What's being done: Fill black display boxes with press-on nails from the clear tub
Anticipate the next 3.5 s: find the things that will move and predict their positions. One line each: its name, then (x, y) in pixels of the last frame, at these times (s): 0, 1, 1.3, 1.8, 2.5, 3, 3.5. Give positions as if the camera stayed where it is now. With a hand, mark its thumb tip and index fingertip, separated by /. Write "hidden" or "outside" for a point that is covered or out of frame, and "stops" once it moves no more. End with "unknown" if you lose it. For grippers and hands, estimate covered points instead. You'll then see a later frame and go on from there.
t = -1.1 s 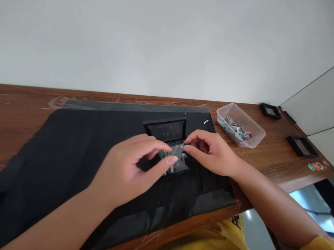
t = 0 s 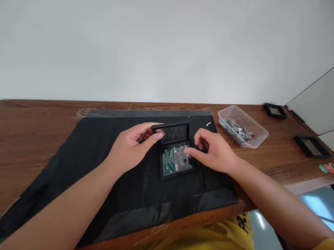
black display box with clear window: (175, 156) (174, 155) (173, 159) (173, 162) (173, 161) (176, 161) (171, 152)
left hand: (162, 133)/(163, 126) (160, 153)/(168, 132) (164, 160)/(171, 136) (158, 151)/(169, 138) (164, 182)/(170, 142) (171, 183)/(174, 143) (164, 166)/(167, 133)
right hand: (182, 151)/(197, 147) (184, 165)/(189, 163) (184, 173)/(188, 171) (186, 174)/(189, 172) (187, 174)/(190, 173) (185, 177)/(178, 145) (183, 171)/(181, 127)

